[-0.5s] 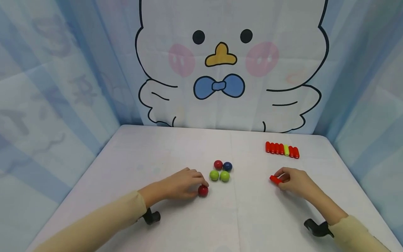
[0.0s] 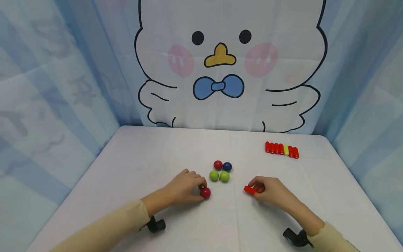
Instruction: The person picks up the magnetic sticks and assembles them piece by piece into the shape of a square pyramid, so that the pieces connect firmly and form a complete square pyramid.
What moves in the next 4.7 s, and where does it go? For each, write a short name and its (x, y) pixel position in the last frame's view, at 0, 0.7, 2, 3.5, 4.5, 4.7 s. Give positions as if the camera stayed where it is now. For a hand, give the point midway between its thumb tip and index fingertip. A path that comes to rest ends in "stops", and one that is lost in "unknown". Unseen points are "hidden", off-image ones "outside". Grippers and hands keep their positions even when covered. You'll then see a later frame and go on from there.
red magnetic stick: (251, 190) (228, 194) (225, 194) stops
green magnetic ball: (224, 176) (224, 176) (224, 176) (227, 175) (243, 186) (244, 188)
left hand: (206, 193) (211, 194) (215, 193) stops
right hand: (251, 192) (230, 195) (228, 186) (226, 175) (242, 187) (242, 189)

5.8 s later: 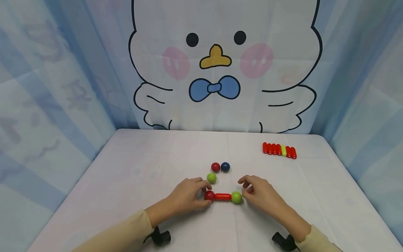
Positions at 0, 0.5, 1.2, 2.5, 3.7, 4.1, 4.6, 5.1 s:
red magnetic ball: (210, 196) (210, 196) hidden hidden (204, 216) (210, 216) (211, 213) (212, 212)
red magnetic stick: (223, 197) (223, 197) (226, 197) (225, 199) (210, 205) (212, 201) stops
green magnetic ball: (236, 197) (236, 198) (236, 198) (233, 196) (216, 192) (213, 188) stops
red magnetic stick: (293, 153) (293, 153) (293, 153) (293, 153) (296, 167) (277, 172) (252, 178) (235, 184)
left hand: (213, 196) (223, 194) (234, 197) (231, 196) (218, 192) (216, 188) (216, 184) (217, 184)
right hand: (242, 188) (259, 184) (288, 169) (297, 155) (299, 170) (281, 173) (255, 178) (238, 184)

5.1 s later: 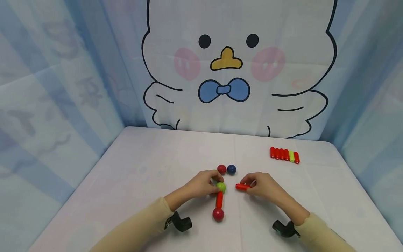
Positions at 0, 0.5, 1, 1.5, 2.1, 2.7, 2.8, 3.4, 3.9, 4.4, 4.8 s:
red magnetic stick: (243, 187) (232, 187) stops
blue magnetic ball: (231, 169) (231, 169) (231, 169) (231, 169) (232, 169) (243, 176) (245, 177) (246, 188) (246, 189) (245, 188) (243, 187)
right hand: (245, 187) (235, 185) (239, 181) (237, 170) (232, 169) (243, 176) (245, 178) (247, 189) (247, 189) (247, 182) (248, 174)

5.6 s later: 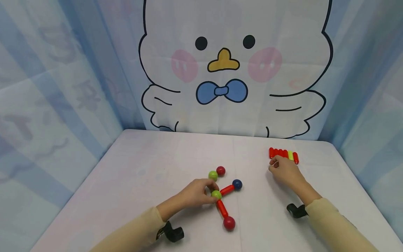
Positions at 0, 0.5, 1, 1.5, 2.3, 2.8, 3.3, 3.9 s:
red magnetic ball: (229, 223) (235, 224) (242, 219) (244, 216) stops
red magnetic stick: (222, 209) (224, 212) (228, 214) stops
green magnetic ball: (217, 195) (215, 201) (214, 207) (216, 210) stops
red magnetic stick: (227, 190) (223, 192) (217, 195) (215, 197) stops
blue magnetic ball: (237, 185) (231, 183) (219, 183) (215, 185) stops
red magnetic stick: (296, 157) (296, 157) (296, 157) (295, 157) (299, 162) (295, 164) (290, 166) (286, 168)
left hand: (219, 195) (217, 201) (216, 208) (217, 211) (220, 198) stops
right hand: (271, 166) (289, 159) (299, 158) (297, 158) (302, 161) (297, 164) (292, 166) (287, 167)

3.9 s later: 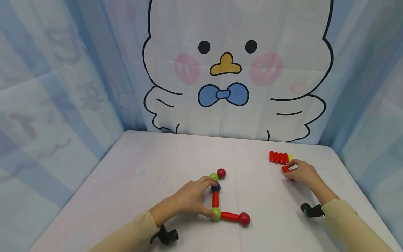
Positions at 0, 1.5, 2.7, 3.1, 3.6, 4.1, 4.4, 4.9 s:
red magnetic stick: (286, 171) (277, 174) (268, 178) (262, 180) (260, 181) (258, 182) (257, 183) (255, 185)
right hand: (287, 170) (277, 175) (268, 179) (263, 181) (260, 182) (258, 183) stops

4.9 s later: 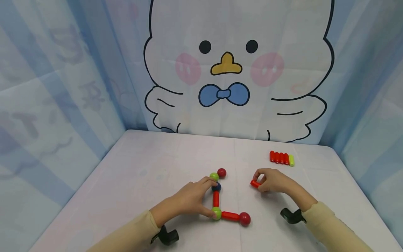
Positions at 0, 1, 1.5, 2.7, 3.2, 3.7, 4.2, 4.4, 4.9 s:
red magnetic stick: (256, 185) (251, 188) (247, 189) (236, 189) (230, 189) stops
right hand: (257, 185) (251, 189) (248, 189) (236, 189) (230, 190) (229, 191) (229, 182) (228, 173) (224, 174)

